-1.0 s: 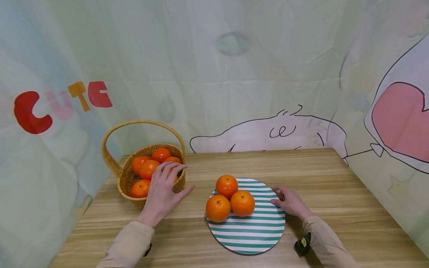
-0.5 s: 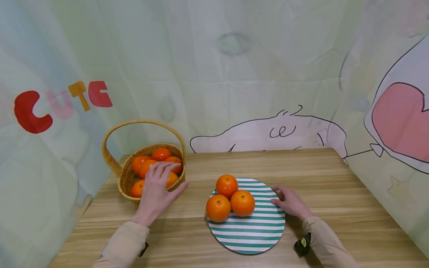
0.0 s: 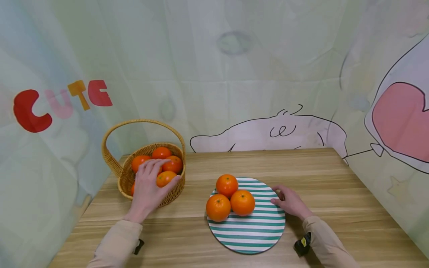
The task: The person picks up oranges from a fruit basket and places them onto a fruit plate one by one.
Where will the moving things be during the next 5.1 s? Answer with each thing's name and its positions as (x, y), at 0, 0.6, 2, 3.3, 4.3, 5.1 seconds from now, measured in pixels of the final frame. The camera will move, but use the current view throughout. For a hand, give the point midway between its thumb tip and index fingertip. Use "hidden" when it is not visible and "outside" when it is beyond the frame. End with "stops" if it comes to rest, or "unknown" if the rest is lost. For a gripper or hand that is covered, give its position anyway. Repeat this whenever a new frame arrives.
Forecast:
large light-orange orange: (167, 180) (167, 180) (169, 178) (167, 173) (187, 174) (204, 185)
left hand: (168, 170) (158, 169) (168, 173) (163, 168) (184, 170) (201, 183)

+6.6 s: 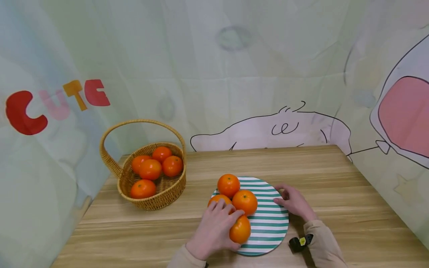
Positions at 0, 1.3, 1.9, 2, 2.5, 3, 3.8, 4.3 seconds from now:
medium orange: (143, 190) (143, 190) (143, 190) (143, 190) (143, 188) (143, 188) (147, 178) (163, 175)
left hand: (234, 227) (233, 225) (148, 178) (140, 179) (141, 184) (141, 184) (142, 176) (163, 171)

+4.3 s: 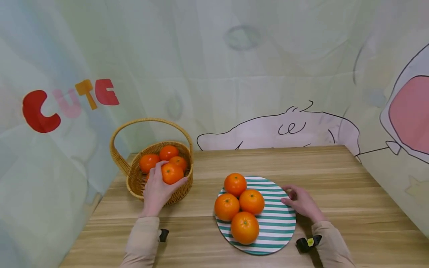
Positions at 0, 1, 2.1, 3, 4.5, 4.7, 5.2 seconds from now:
medium orange: (172, 173) (216, 163) (251, 166) (258, 178) (258, 182) stops
left hand: (170, 169) (213, 160) (247, 165) (253, 175) (252, 179) (253, 177) (245, 169)

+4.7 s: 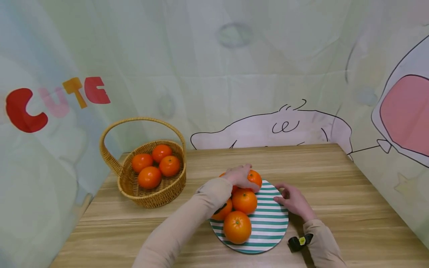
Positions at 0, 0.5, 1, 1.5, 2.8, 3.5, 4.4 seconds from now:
left hand: (246, 176) (238, 169) (217, 158) (177, 147) (167, 159) (169, 162) (166, 164)

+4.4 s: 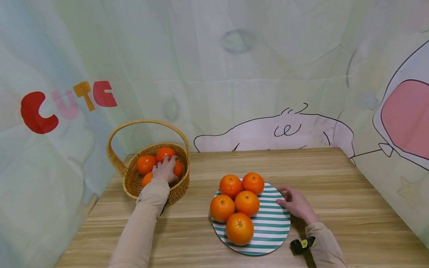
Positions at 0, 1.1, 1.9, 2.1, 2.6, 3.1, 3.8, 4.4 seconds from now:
large deep-orange orange: (174, 167) (174, 159) (190, 170) (202, 176) (235, 190) (260, 205) (267, 217) (269, 222)
left hand: (170, 166) (168, 156) (187, 166) (199, 172) (232, 187) (255, 203) (261, 215) (263, 221)

